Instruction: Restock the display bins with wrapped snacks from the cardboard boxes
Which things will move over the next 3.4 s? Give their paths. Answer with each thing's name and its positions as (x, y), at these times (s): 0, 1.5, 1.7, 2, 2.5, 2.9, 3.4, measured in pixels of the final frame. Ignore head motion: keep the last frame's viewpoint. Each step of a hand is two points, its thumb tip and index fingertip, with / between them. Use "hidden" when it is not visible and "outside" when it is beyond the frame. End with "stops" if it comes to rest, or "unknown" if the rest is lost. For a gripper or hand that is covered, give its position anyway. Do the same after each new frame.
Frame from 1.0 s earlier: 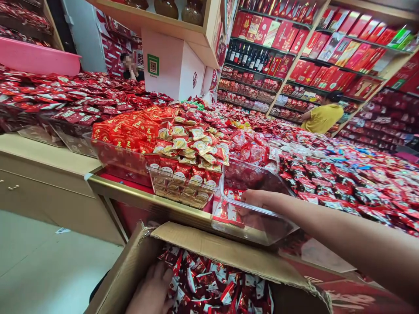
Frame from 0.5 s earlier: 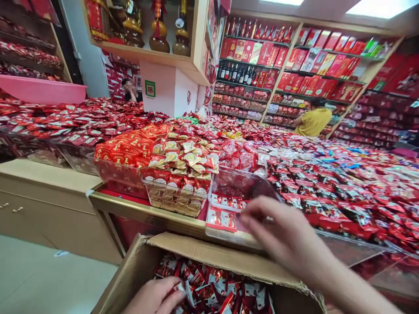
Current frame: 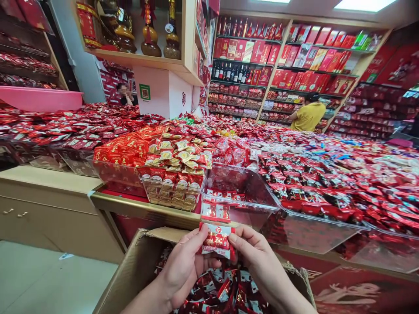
red and white snack packet: (217, 240) (243, 212) (242, 212) (240, 212) (233, 212) (236, 216) (236, 216)
red and white snack packet: hidden hidden hidden hidden hidden (200, 258) (224, 255)
right hand: (232, 233)/(235, 245) (230, 193)/(234, 198) unknown

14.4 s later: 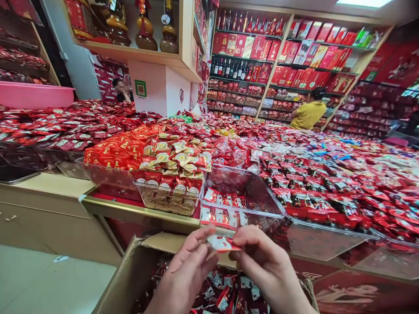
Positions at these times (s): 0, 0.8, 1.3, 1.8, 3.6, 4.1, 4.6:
red and white snack packet: (223, 243) (234, 195) (226, 197) (222, 197) stops
left hand: (207, 241)/(215, 229) (183, 249)/(185, 224) (159, 233)/(162, 226) (158, 233)/(160, 227) unknown
right hand: (236, 250)/(233, 246) (238, 195)/(247, 191) unknown

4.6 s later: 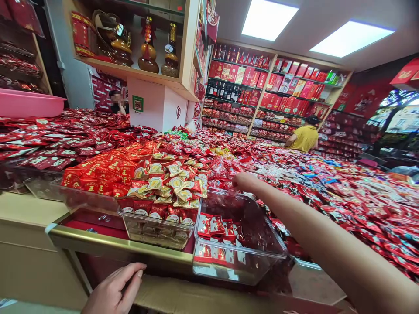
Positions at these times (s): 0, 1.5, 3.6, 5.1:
right hand: (238, 188)/(235, 188) outside unknown

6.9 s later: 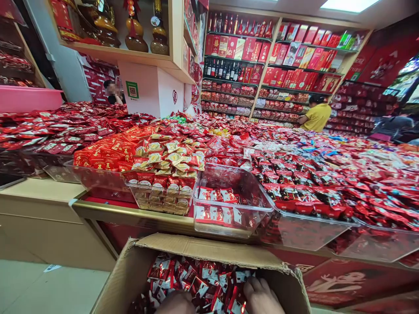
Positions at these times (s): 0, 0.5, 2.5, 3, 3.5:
left hand: outside (208, 308)/(209, 313) unknown
right hand: (256, 300)/(243, 291) (222, 279)/(216, 273) (207, 215)/(209, 211) (206, 216)/(210, 215) (213, 289)/(214, 273)

